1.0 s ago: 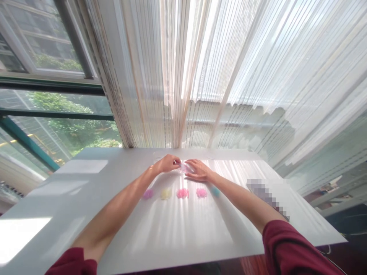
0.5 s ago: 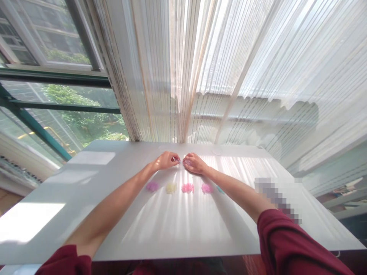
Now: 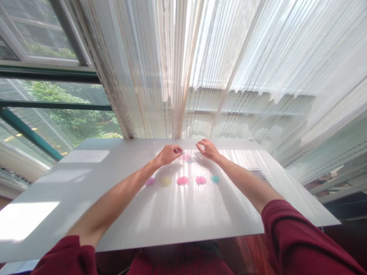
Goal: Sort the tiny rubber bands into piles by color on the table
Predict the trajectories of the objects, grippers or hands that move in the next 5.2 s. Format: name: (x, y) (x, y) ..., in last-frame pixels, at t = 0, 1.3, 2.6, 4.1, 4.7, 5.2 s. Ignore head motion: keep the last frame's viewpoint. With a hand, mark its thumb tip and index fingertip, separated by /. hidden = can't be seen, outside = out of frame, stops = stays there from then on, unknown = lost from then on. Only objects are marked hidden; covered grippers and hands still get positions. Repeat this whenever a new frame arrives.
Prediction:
bunch of mixed pastel rubber bands: (198, 146) (189, 205) (190, 207) (191, 205) (192, 204) (196, 203)
left hand: (184, 155)/(184, 150) (184, 205)/(184, 200) (177, 204)/(180, 202) (189, 205)/(189, 202) (188, 204)/(189, 201) (195, 208)/(197, 203)
right hand: (194, 146)/(195, 142) (193, 211)/(190, 201) (196, 211)/(196, 204) (197, 209)/(195, 204) (202, 208)/(198, 207) (203, 205)/(201, 204)

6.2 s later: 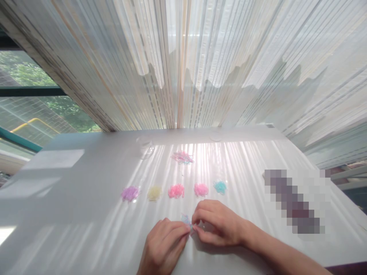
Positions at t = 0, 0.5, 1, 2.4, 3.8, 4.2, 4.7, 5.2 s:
left hand: (181, 232)/(190, 231) (179, 230)/(186, 232) (179, 228)/(182, 227) (180, 230)/(184, 228) (182, 234)/(186, 230) (178, 228)/(182, 225) (179, 230)/(183, 227) (179, 229)/(184, 229)
right hand: (197, 227)/(195, 229) (197, 226)/(196, 229) (194, 225)/(194, 228) (215, 206)/(215, 210) (193, 229)/(191, 232) (192, 230)/(189, 221) (192, 230)/(188, 232) (191, 228)/(189, 233)

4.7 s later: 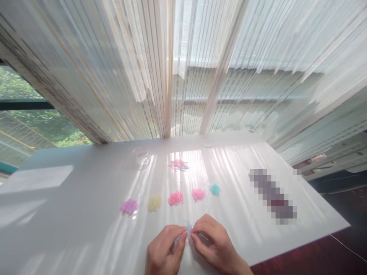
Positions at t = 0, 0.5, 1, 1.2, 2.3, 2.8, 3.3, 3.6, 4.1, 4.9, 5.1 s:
tiny teal rubber band: hidden hidden (192, 233) (193, 232) (219, 189) hidden hidden hidden hidden hidden hidden
left hand: (182, 236)/(186, 233) (183, 235)/(187, 234) (183, 235)/(186, 237) (183, 235)/(186, 237) (182, 232)/(185, 231) (182, 234)/(186, 233) (177, 240)/(181, 236) (179, 238)/(183, 234) (177, 235)/(181, 229) stops
right hand: (195, 234)/(192, 236) (194, 232)/(192, 237) (195, 232)/(193, 235) (195, 233)/(193, 234) (220, 191)/(219, 193) (220, 193)/(216, 186) (218, 196)/(213, 187) (217, 196)/(211, 187) (219, 194)/(214, 185) (221, 194)/(218, 186) (221, 195)/(217, 186)

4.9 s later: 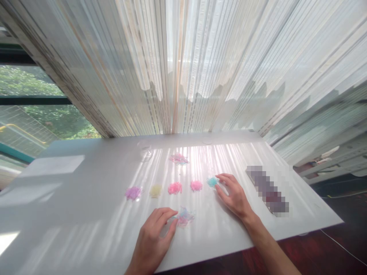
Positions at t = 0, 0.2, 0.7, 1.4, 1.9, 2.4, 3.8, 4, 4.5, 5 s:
left hand: (173, 219)/(177, 214) (174, 218)/(178, 214) (178, 219)/(184, 214) (183, 216)/(186, 209) (180, 215)/(184, 214) (178, 216)/(183, 213) (180, 214)/(181, 215) (182, 215)/(183, 216) (182, 218)/(185, 217) (188, 220)/(191, 213)
right hand: (217, 185)/(215, 177) (217, 185)/(214, 178) (218, 184)/(215, 177) (198, 213)/(195, 213) (194, 214)/(190, 212) (194, 214)/(191, 216) (197, 212)/(193, 213) (200, 211)/(194, 212) (204, 211)/(199, 212) (199, 213)/(195, 214)

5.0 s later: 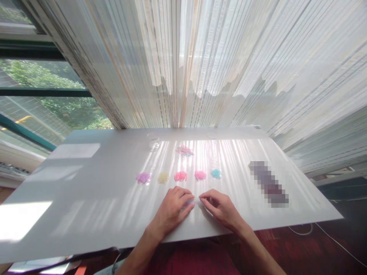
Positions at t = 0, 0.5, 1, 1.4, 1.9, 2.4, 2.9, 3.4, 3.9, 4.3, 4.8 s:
tiny teal rubber band: hidden hidden hidden hidden (194, 199) (194, 198) (198, 193) (224, 175) (223, 172) hidden hidden
left hand: (192, 205)/(195, 199) (191, 199)/(192, 200) (190, 198)/(191, 200) (188, 197)/(189, 199) (187, 198)/(188, 199) (187, 198)/(188, 200) (187, 198)/(188, 200) (187, 197)/(188, 199) (187, 197)/(189, 200) (187, 197)/(188, 199) (184, 195)/(187, 196)
right hand: (202, 199)/(199, 200) (198, 198)/(195, 200) (197, 199)/(195, 196) (196, 198)/(195, 200) (196, 198)/(196, 200) (197, 196)/(196, 199) (202, 192)/(200, 195) (225, 173)/(225, 176) (228, 175)/(223, 171) stops

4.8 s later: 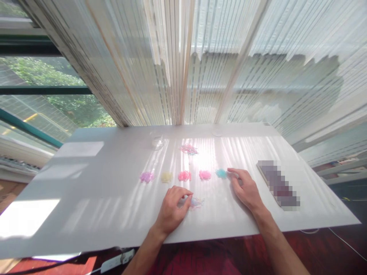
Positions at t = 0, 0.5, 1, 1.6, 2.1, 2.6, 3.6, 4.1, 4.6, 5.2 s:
left hand: (189, 195)/(191, 196) (180, 206)/(185, 198) (177, 205)/(180, 204) (181, 206)/(185, 203) (185, 205)/(187, 206) (187, 205)/(185, 204) (186, 201)/(187, 203) (184, 201)/(185, 204) (186, 199)/(187, 201) (181, 192)/(189, 190)
right hand: (234, 176)/(228, 171) (207, 203)/(201, 198) (193, 206)/(190, 202) (194, 204)/(191, 204) (195, 203)/(191, 203) (196, 201)/(193, 202) (197, 201)/(193, 202) (198, 199)/(195, 200) (201, 197)/(198, 198) (204, 194)/(203, 195)

